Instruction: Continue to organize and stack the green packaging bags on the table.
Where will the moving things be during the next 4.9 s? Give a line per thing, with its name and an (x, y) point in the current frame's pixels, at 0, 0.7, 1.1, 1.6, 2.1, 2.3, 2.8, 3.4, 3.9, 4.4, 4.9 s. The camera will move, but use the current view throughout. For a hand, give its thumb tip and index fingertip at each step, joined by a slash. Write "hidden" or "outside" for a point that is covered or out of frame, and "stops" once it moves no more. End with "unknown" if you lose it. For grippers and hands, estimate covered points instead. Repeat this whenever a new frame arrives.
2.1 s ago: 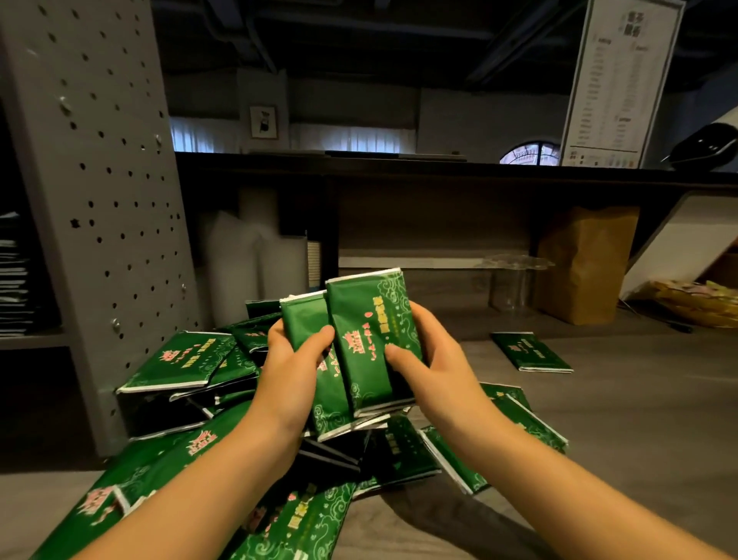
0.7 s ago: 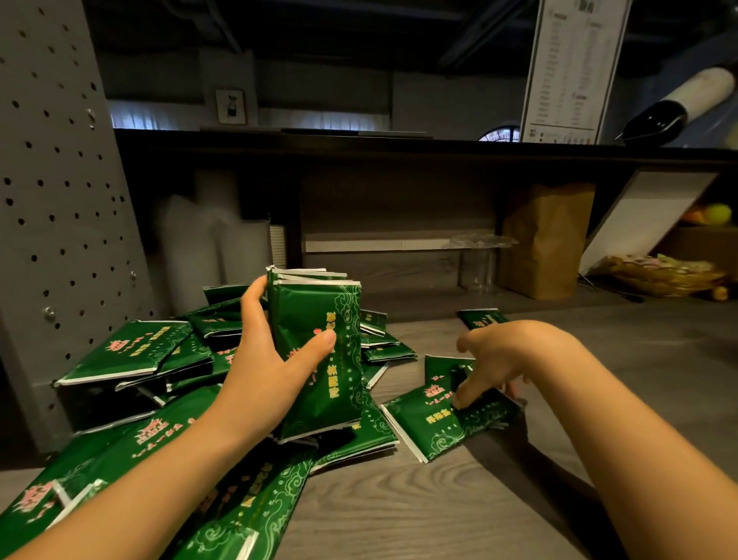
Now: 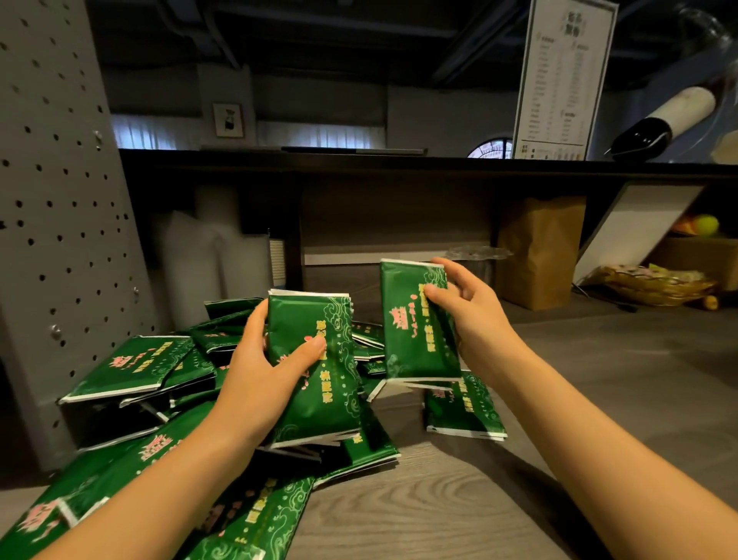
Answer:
stack of green packaging bags: (314, 367) (318, 382) (328, 378) (325, 374) (329, 380) (329, 380) (304, 384) (333, 390) (333, 386) (329, 387) (323, 378)
green packaging bag: (464, 406) (464, 406) (464, 406) (458, 402) (447, 386) (423, 334) (352, 373) hidden hidden hidden hidden
green packaging bag: (480, 334) (480, 334) (480, 334) (480, 334) (480, 334) (480, 334) (480, 334) (480, 334) (470, 326) (447, 348) (432, 359)
left hand: (323, 340)/(294, 300) (315, 318)/(294, 302) (334, 342)/(287, 296) (333, 344)/(281, 286) (337, 351)/(289, 286) (336, 350)/(290, 289) (308, 336)/(300, 304) (341, 360)/(287, 307) (338, 351)/(289, 304) (330, 350)/(295, 312) (322, 338)/(292, 306)
right hand: (418, 288)/(424, 262) (334, 330)/(353, 267) (362, 309)/(353, 269) (446, 397)/(441, 352) (435, 356)/(426, 313) (427, 306)/(442, 252) (351, 331)/(362, 279) (357, 320)/(354, 276) (459, 327)/(473, 320) (450, 347)/(462, 342) (433, 356)/(434, 306)

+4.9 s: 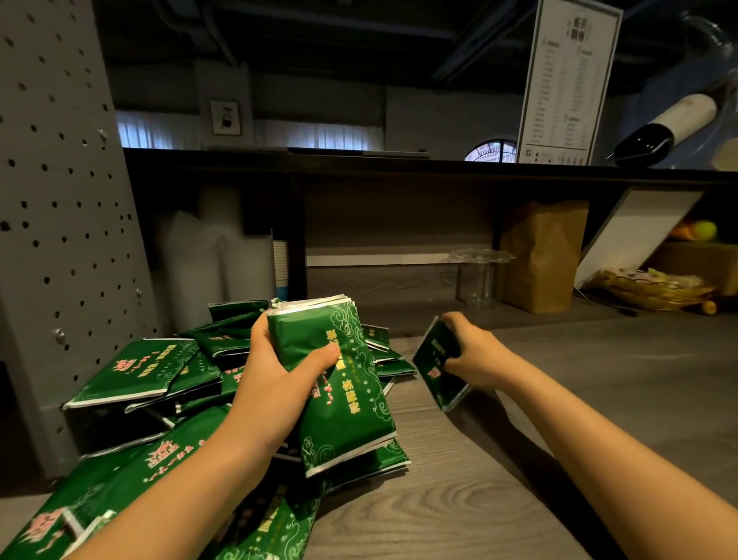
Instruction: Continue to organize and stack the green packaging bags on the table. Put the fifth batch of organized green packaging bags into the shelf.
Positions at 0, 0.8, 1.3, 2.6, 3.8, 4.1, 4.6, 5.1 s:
stack of green packaging bags: (337, 383) (280, 369) (323, 356) (461, 465) (373, 389) (160, 338) outside outside
green packaging bag: (442, 363) (323, 358) hidden hidden hidden hidden hidden hidden
left hand: (337, 343)/(305, 310) (272, 302)/(265, 285) (333, 328)/(254, 251) (561, 490)/(388, 338) (385, 457)/(296, 271) (89, 407)/outside outside outside
right hand: (443, 360)/(443, 309) (336, 350)/(340, 295) (343, 326)/(338, 280) (481, 549)/(491, 346) (335, 353)/(303, 321) outside/(50, 277) outside outside

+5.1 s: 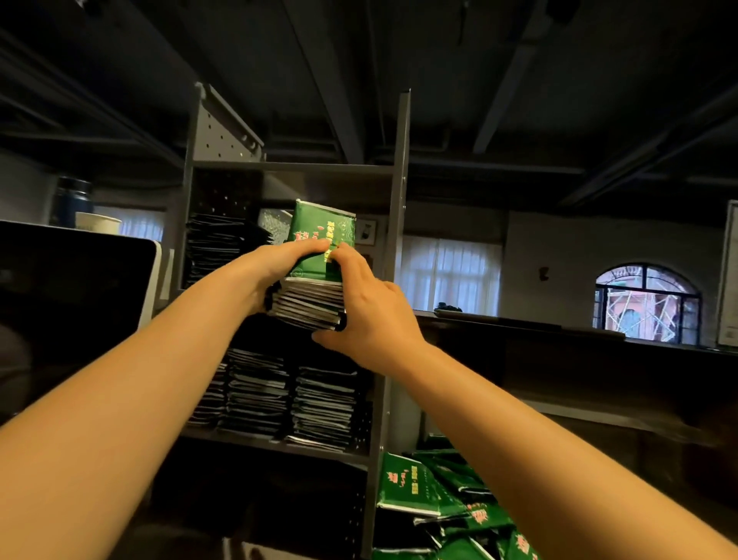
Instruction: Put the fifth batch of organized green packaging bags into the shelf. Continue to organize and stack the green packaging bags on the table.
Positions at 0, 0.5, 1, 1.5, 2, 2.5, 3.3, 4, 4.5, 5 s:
stack of green packaging bags: (316, 266) (284, 262) (280, 255) (273, 257) (278, 243) stops
stack of green packaging bags: hidden hidden hidden hidden hidden hidden (546, 506) (571, 527) (578, 473) (498, 474)
left hand: (335, 243)/(330, 268) (271, 223)/(293, 249) (265, 277)/(236, 235) (274, 288)/(242, 252) (309, 301)/(306, 257) (451, 415)/(454, 385) (524, 517)/(498, 454) (535, 525)/(519, 478) (536, 490)/(517, 452) (490, 457)/(472, 419)
right hand: (314, 336)/(325, 255) (282, 302)/(297, 237) (275, 286)/(293, 238) (274, 285)/(290, 234) (347, 289)/(345, 286) (497, 429)/(491, 416) (543, 506)/(532, 485) (562, 534)/(568, 487) (580, 480)/(576, 432) (542, 489)/(528, 453)

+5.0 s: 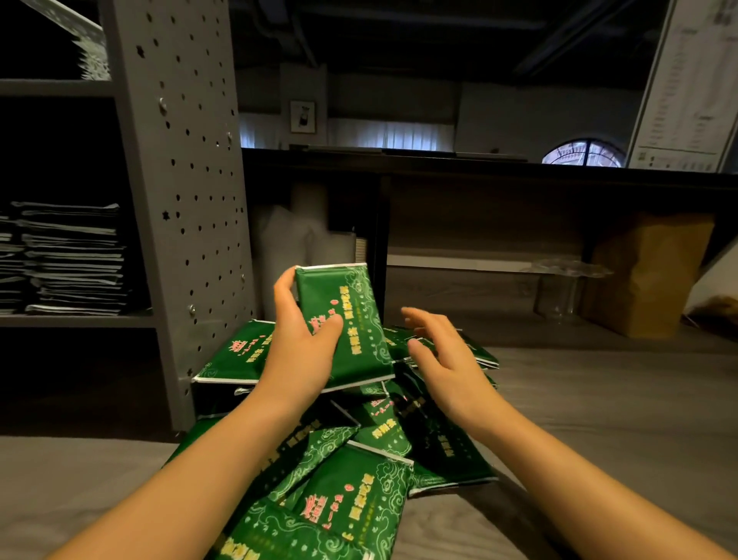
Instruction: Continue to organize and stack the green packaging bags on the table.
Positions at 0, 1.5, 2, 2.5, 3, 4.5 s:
stack of green packaging bags: (344, 326) (376, 341) (342, 324) (334, 322) (356, 334) (345, 325)
green packaging bag: (386, 418) (386, 418) (386, 418) (401, 406) (450, 331) hidden
left hand: (338, 308)/(315, 265) (371, 325)/(360, 282) (332, 306)/(316, 261) (326, 305)/(311, 259) (345, 317)/(347, 294) (338, 308)/(332, 280)
right hand: (406, 336)/(398, 301) (379, 346)/(388, 291) (425, 365)/(439, 378) (408, 400)/(427, 376) (455, 298)/(461, 268) (427, 385)/(420, 379)

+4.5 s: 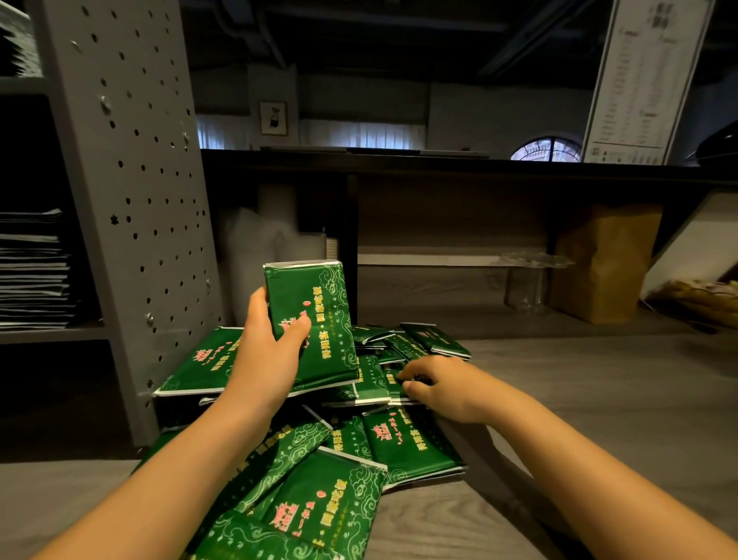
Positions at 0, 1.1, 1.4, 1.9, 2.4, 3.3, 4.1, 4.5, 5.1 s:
stack of green packaging bags: (312, 326) (327, 332) (323, 340) (340, 340) (330, 334) (340, 344) (337, 351) (354, 351) (332, 335)
green packaging bag: (404, 383) (425, 344) (381, 325) hidden hidden hidden hidden hidden hidden
green packaging bag: (413, 445) (413, 445) (413, 445) (413, 445) (413, 446) (497, 423) (415, 331) hidden hidden
left hand: (306, 309)/(298, 281) (319, 317)/(315, 294) (322, 320)/(320, 302) (344, 329)/(315, 284) (330, 323)/(295, 273) (339, 333)/(316, 285) (344, 338)/(335, 310) (357, 333)/(336, 299) (333, 323)/(298, 268)
right hand: (400, 382)/(394, 377) (431, 329)/(422, 291) (397, 324)/(383, 278) (358, 335)/(358, 282) (384, 416)/(422, 399) (480, 421)/(458, 350) (406, 316)/(392, 288) (357, 333)/(358, 289) (424, 334)/(436, 324)

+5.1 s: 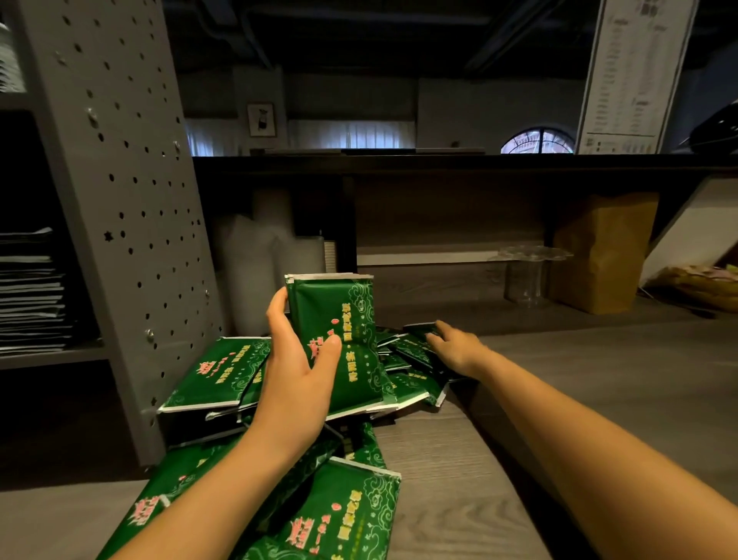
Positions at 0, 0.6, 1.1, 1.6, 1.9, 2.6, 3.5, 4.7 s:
stack of green packaging bags: (336, 343) (341, 349) (353, 359) (357, 357) (347, 366) (365, 361) (344, 354) (354, 359)
green packaging bag: (430, 338) (449, 379) (468, 403) (461, 340) (414, 357) hidden hidden hidden
green packaging bag: (415, 356) (427, 394) (435, 416) (435, 416) (435, 416) (435, 416) (457, 360) (418, 354)
green packaging bag: (427, 388) (466, 425) (450, 465) stops
left hand: (336, 331)/(298, 276) (338, 338)/(312, 290) (348, 341)/(319, 297) (351, 337)/(329, 301) (352, 337)/(344, 306) (357, 337)/(328, 284) (340, 328)/(305, 279) (352, 334)/(322, 283)
right hand: (426, 335)/(437, 323) (440, 366)/(445, 375) (440, 399)/(465, 331) (450, 317)/(476, 270) (411, 330)/(430, 272) (429, 330)/(423, 320) (439, 348)/(448, 325) (400, 333)/(411, 288)

